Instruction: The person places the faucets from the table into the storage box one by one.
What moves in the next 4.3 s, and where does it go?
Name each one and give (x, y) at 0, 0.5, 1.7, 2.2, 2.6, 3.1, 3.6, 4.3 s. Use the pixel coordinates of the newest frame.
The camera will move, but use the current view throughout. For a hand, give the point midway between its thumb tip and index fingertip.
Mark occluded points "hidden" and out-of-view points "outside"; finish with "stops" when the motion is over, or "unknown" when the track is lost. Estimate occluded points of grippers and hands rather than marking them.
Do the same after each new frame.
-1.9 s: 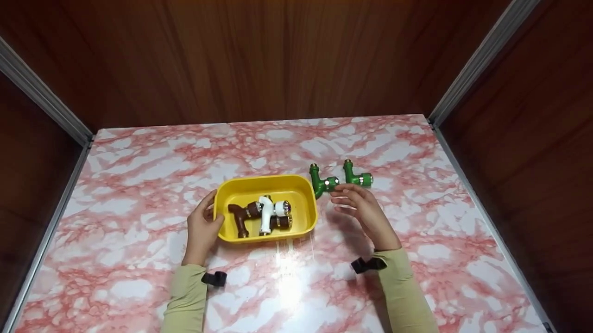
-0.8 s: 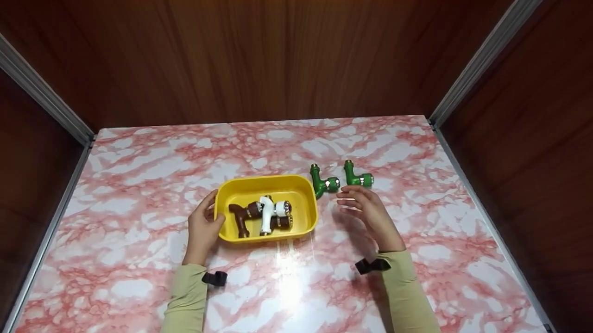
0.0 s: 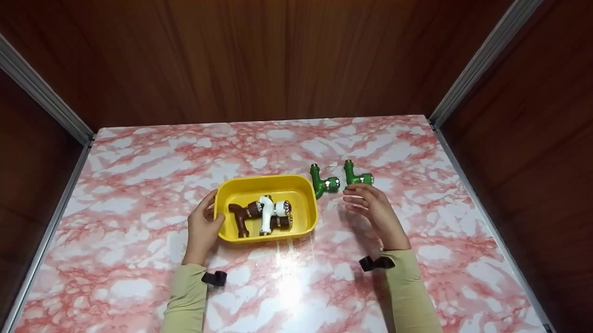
right hand: (356, 184) (363, 183) (374, 182) (377, 182) (379, 180) (384, 177) (387, 174) (387, 173)

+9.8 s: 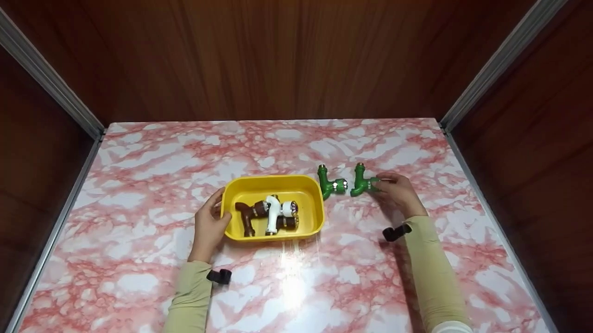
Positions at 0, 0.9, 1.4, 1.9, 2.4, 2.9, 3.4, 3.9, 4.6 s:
green faucet: (364, 184) (372, 191) (374, 193) (372, 193) (369, 192) (368, 191) (365, 191) (362, 191) (356, 192)
right hand: (379, 177) (388, 185) (389, 188) (388, 188) (386, 186) (384, 185) (382, 185) (379, 184) (373, 185)

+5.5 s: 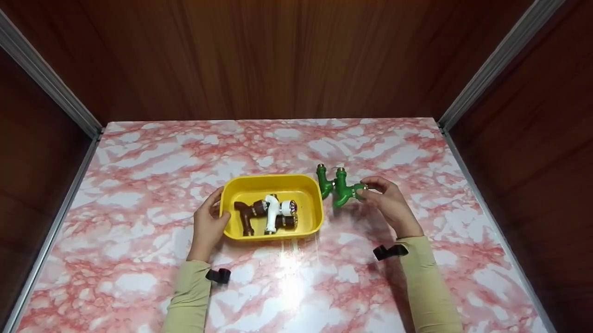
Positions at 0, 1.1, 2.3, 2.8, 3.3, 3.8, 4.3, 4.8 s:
green faucet: (346, 191) (337, 193) (325, 196) (320, 196) (317, 197) (315, 197) (311, 199) (306, 200)
right hand: (364, 185) (354, 185) (342, 188) (337, 188) (335, 189) (333, 190) (328, 191) (325, 191)

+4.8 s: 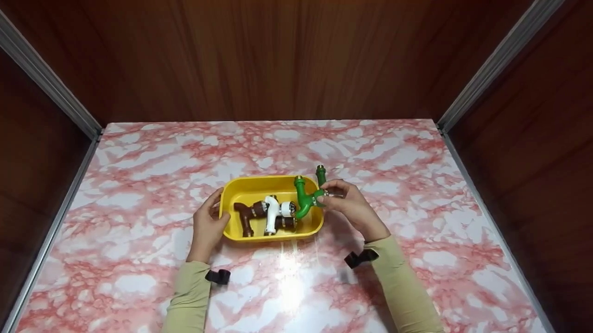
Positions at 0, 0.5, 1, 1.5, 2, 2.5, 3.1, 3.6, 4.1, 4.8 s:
green faucet: (306, 201) (301, 203) (295, 204) (291, 206) (286, 207) (282, 208) (277, 211) (273, 213) (266, 216) (258, 217)
right hand: (324, 192) (319, 193) (314, 195) (309, 196) (304, 197) (301, 199) (295, 201) (292, 203) (284, 206) (275, 208)

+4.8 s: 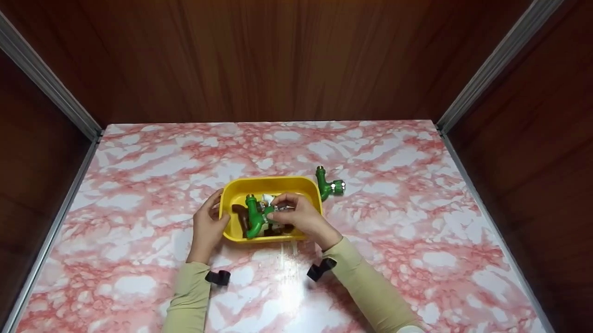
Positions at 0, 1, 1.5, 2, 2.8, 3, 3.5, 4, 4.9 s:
green faucet: (258, 218) (251, 217) (248, 217) (245, 219) stops
right hand: (275, 209) (268, 208) (266, 208) (262, 210) stops

